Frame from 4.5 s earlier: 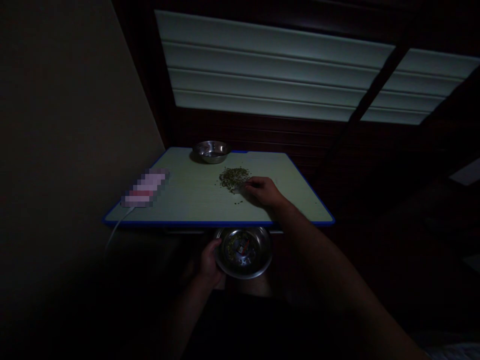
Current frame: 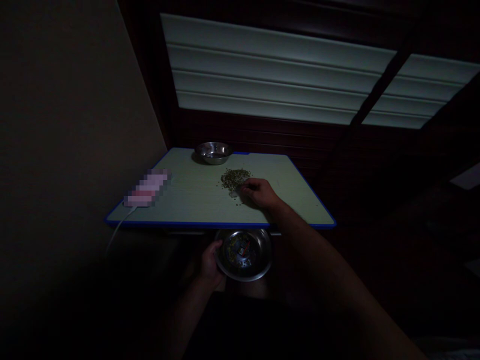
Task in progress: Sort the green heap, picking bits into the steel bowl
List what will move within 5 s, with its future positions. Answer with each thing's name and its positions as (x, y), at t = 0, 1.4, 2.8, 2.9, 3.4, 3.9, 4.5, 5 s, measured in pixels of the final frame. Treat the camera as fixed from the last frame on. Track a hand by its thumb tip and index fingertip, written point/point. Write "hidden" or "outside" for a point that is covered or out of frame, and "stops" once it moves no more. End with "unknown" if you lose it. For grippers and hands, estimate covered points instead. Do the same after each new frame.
small clear plastic spoon: (237, 190) (236, 190) (238, 186) (239, 186) (238, 189) (234, 196) (238, 203) (250, 197)
right hand: (243, 191)/(241, 191) (242, 189)/(240, 190) (243, 188)/(241, 189) (243, 188)/(241, 189) (242, 191)/(238, 190) (241, 196)/(238, 195) (244, 203)/(242, 202) (257, 202)/(254, 195)

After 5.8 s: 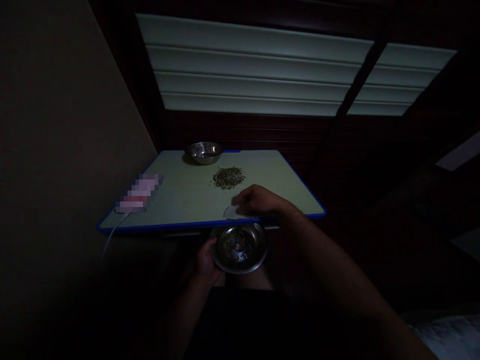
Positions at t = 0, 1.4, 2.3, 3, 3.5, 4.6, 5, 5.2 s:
small clear plastic spoon: (231, 210) (240, 182) (238, 183) stops
right hand: (240, 214)/(234, 206) (245, 184)/(242, 184) (244, 185)/(239, 184) (242, 188)/(237, 186) stops

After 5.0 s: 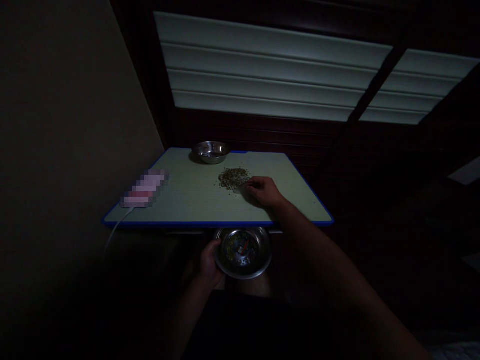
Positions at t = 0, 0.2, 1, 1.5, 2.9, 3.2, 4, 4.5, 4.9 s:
small clear plastic spoon: (242, 186) (241, 186) (240, 186) (243, 184) (241, 188) (241, 188) (239, 188) (235, 190) (233, 189)

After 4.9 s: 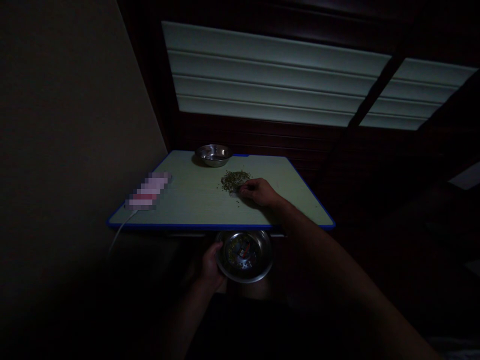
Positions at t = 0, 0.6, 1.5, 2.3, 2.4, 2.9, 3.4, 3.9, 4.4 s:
small clear plastic spoon: (235, 192) (245, 185) (243, 185) stops
right hand: (241, 193)/(240, 193) (247, 186)/(246, 188) (246, 186)/(244, 187) stops

